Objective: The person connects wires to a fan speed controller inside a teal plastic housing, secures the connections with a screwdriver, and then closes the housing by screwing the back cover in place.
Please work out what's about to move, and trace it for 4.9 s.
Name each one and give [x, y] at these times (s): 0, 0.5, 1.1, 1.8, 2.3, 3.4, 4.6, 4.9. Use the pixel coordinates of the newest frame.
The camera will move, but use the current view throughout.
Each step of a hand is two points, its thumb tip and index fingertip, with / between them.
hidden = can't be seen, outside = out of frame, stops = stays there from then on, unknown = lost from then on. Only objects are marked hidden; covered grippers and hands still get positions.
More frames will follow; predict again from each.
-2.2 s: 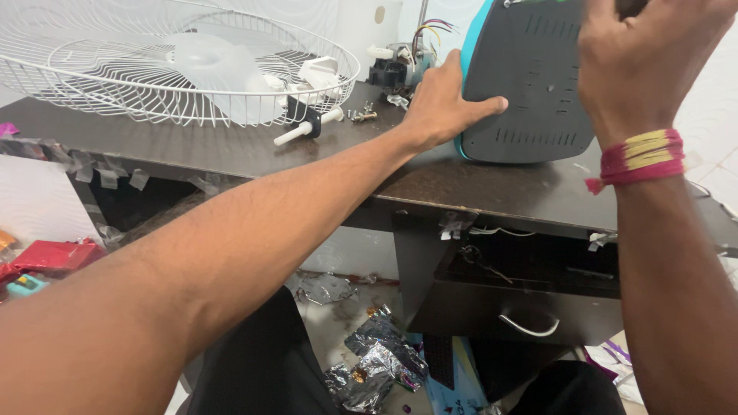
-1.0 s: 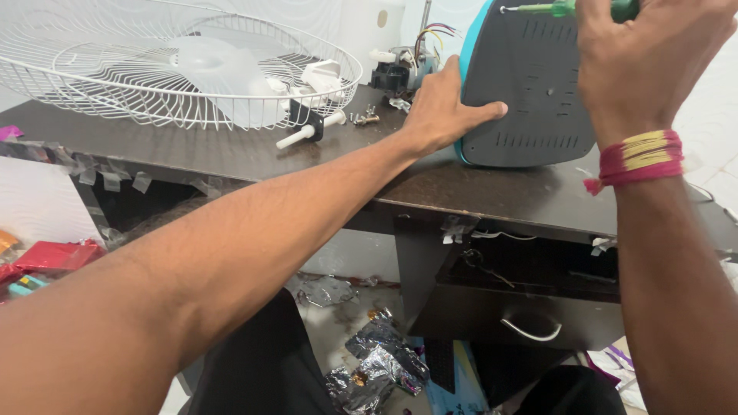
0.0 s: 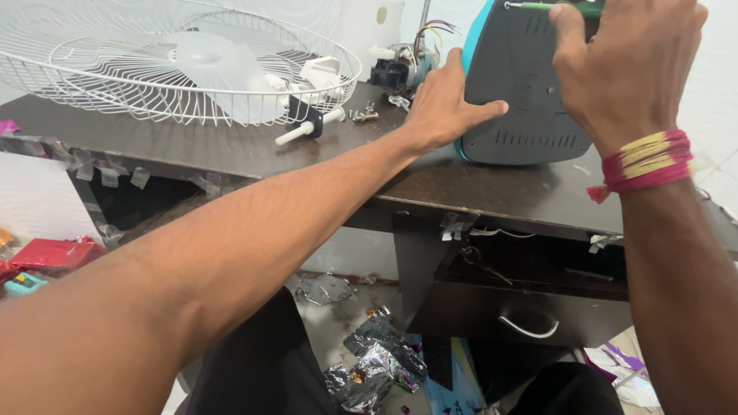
green-handled screwdriver: [565, 9] [548, 16] [553, 19] [540, 4] [535, 8] [526, 134] [561, 142] [572, 141]
small silver screw: hidden hidden hidden hidden hidden hidden [475, 58] [518, 90]
left hand: [502, 108]/[463, 66] [503, 112]/[466, 70] [504, 114]/[464, 64] [499, 111]/[463, 52] [500, 112]/[462, 51] [372, 67]/[380, 69] [462, 57]/[464, 51] [509, 83]/[506, 82]
right hand: [578, 34]/[598, 25] [585, 16]/[601, 9] [577, 32]/[577, 28] [580, 20]/[574, 15] outside/[589, 5] [513, 138]/[514, 140] [513, 136]/[529, 111] [516, 128]/[545, 94]

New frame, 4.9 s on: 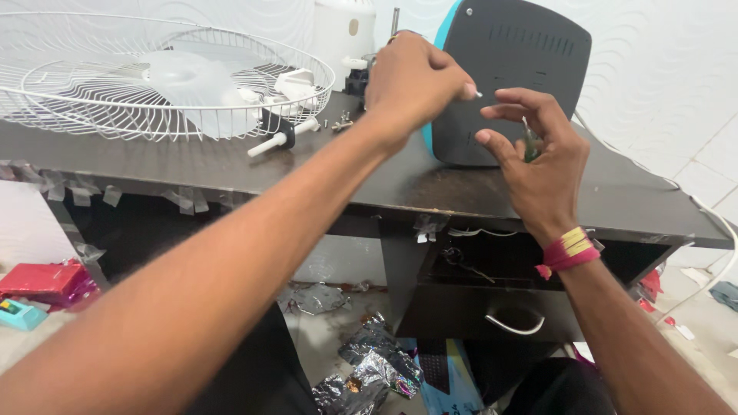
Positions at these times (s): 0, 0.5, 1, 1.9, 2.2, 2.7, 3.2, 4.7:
green-handled screwdriver: [530, 141] [533, 138] [499, 138] [480, 137] [476, 141] [463, 143] [461, 148] [503, 165]
small silver screw: [477, 95] [480, 131] [455, 149] [443, 153] [443, 152] hidden hidden [446, 153]
left hand: [467, 89]/[465, 87] [467, 123]/[468, 123] [439, 120]/[415, 99] [442, 131]/[417, 129] [441, 133]/[414, 130] [443, 135]/[421, 124] [443, 133]/[422, 122] [445, 139]/[421, 121]
right hand: [478, 131]/[502, 97] [479, 133]/[485, 125] [462, 154]/[467, 146] [447, 157]/[454, 151] [450, 152]/[456, 147] [445, 152]/[459, 151] [443, 146]/[460, 159] [498, 178]/[503, 164]

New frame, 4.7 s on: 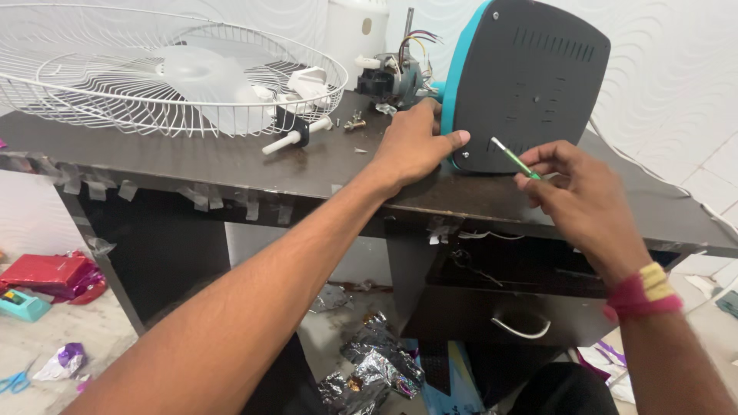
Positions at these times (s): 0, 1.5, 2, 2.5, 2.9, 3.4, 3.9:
green-handled screwdriver: [525, 168] [522, 175] [516, 173] [504, 173] [504, 185] [509, 160] [521, 163]
left hand: [467, 141]/[442, 122] [464, 157]/[451, 132] [464, 157]/[454, 124] [461, 157]/[456, 119] [464, 158]/[449, 133] stops
right hand: [519, 181]/[524, 168] [515, 178]/[515, 165] [519, 180]/[521, 171] [505, 162]/[514, 169] [499, 181]/[516, 187] [508, 150]/[523, 152] [515, 165]/[529, 160]

